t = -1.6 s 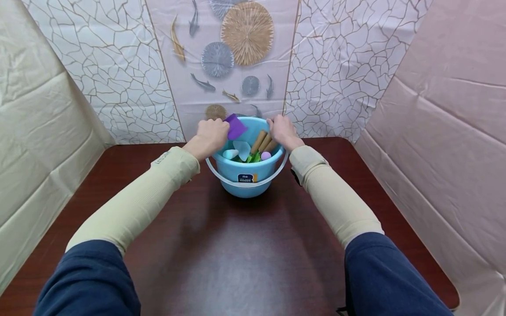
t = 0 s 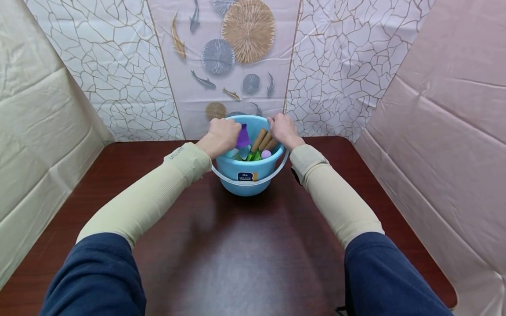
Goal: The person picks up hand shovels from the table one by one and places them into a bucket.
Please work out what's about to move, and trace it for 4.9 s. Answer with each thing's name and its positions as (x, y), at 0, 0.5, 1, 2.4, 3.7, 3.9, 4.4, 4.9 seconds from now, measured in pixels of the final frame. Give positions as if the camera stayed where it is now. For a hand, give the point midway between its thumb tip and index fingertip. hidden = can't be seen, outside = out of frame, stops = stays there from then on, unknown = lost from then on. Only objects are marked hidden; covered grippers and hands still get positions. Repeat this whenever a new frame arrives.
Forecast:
purple plastic hand shovel: (242, 136) (245, 138) (245, 140) (245, 141) (244, 149) (244, 151) (244, 153) hidden
left hand: (240, 136) (243, 136) (244, 137) (244, 139) (245, 143) (246, 144) (246, 145) (251, 145)

